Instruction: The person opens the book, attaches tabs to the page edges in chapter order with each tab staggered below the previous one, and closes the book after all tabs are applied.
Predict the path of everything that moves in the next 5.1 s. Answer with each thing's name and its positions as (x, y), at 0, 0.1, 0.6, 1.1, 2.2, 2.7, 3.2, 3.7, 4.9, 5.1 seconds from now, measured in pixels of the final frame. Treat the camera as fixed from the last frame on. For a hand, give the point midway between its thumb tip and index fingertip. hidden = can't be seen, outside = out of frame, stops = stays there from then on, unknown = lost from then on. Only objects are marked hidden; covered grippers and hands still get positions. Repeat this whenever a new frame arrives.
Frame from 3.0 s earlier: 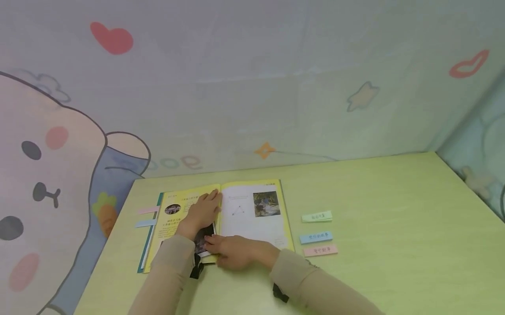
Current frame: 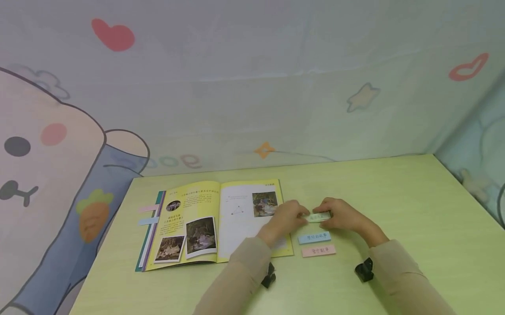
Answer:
pad of green sticky tabs: (317, 217) (317, 217) (316, 217) (313, 214) (308, 220) (305, 230) (303, 228) (300, 229) stops
left hand: (304, 214) (303, 214) (300, 215) (297, 215) (291, 221) (288, 229) (286, 228) (286, 226) (285, 222) (285, 221)
right hand: (311, 214) (311, 215) (311, 216) (309, 213) (305, 219) (303, 228) stops

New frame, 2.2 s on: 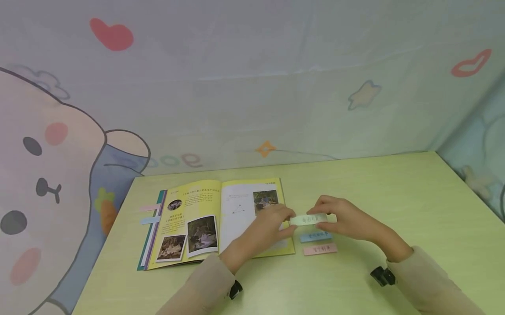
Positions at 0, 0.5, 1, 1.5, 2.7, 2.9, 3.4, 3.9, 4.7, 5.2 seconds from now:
pad of green sticky tabs: (309, 220) (306, 229) (304, 228) (301, 228) (298, 227) (298, 226) (297, 226) (297, 227) (311, 218) (317, 220)
single green sticky tab: hidden hidden hidden hidden (301, 222) (301, 221) (301, 221) (302, 219) (307, 211) (308, 211)
left hand: (292, 219) (289, 228) (288, 227) (287, 225) (286, 221) (286, 220) (286, 219) (285, 218) (298, 215) (304, 217)
right hand: (306, 218) (305, 227) (304, 223) (305, 223) (304, 224) (304, 225) (302, 227) (303, 227) (312, 207) (314, 207)

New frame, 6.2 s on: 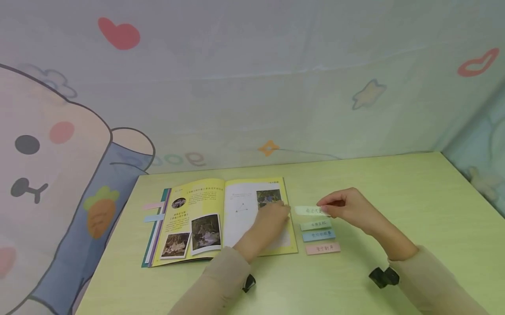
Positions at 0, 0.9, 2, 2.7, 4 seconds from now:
single green sticky tab: (311, 211) (300, 216) stops
left hand: (285, 212) (279, 215) (285, 226) stops
right hand: (314, 204) (299, 208) stops

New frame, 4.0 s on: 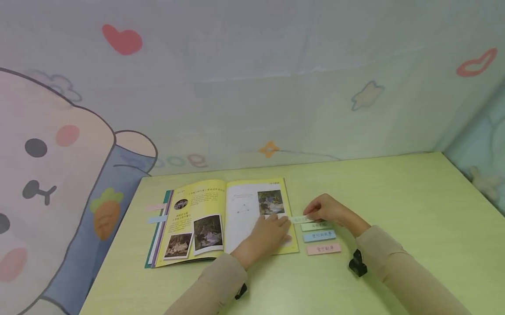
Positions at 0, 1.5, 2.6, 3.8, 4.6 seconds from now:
left hand: (287, 224) (289, 225) (275, 221) (169, 226) (155, 237)
right hand: (301, 212) (301, 212) (301, 211) (285, 195) (246, 211)

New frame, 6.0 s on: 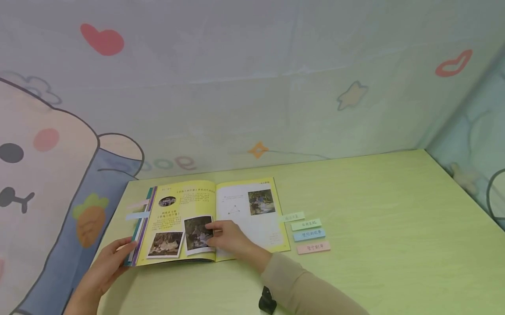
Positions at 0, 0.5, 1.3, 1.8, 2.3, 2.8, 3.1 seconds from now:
book with purple cover and yellow pages: (215, 221) (215, 219) (215, 218) (217, 216) (222, 216) (232, 216) (237, 213)
left hand: (141, 235) (142, 224) (155, 209) (166, 202) (185, 198) (215, 198) (233, 204)
right hand: (207, 231) (201, 227) (192, 217) (186, 212) (193, 202) (215, 192) (232, 191)

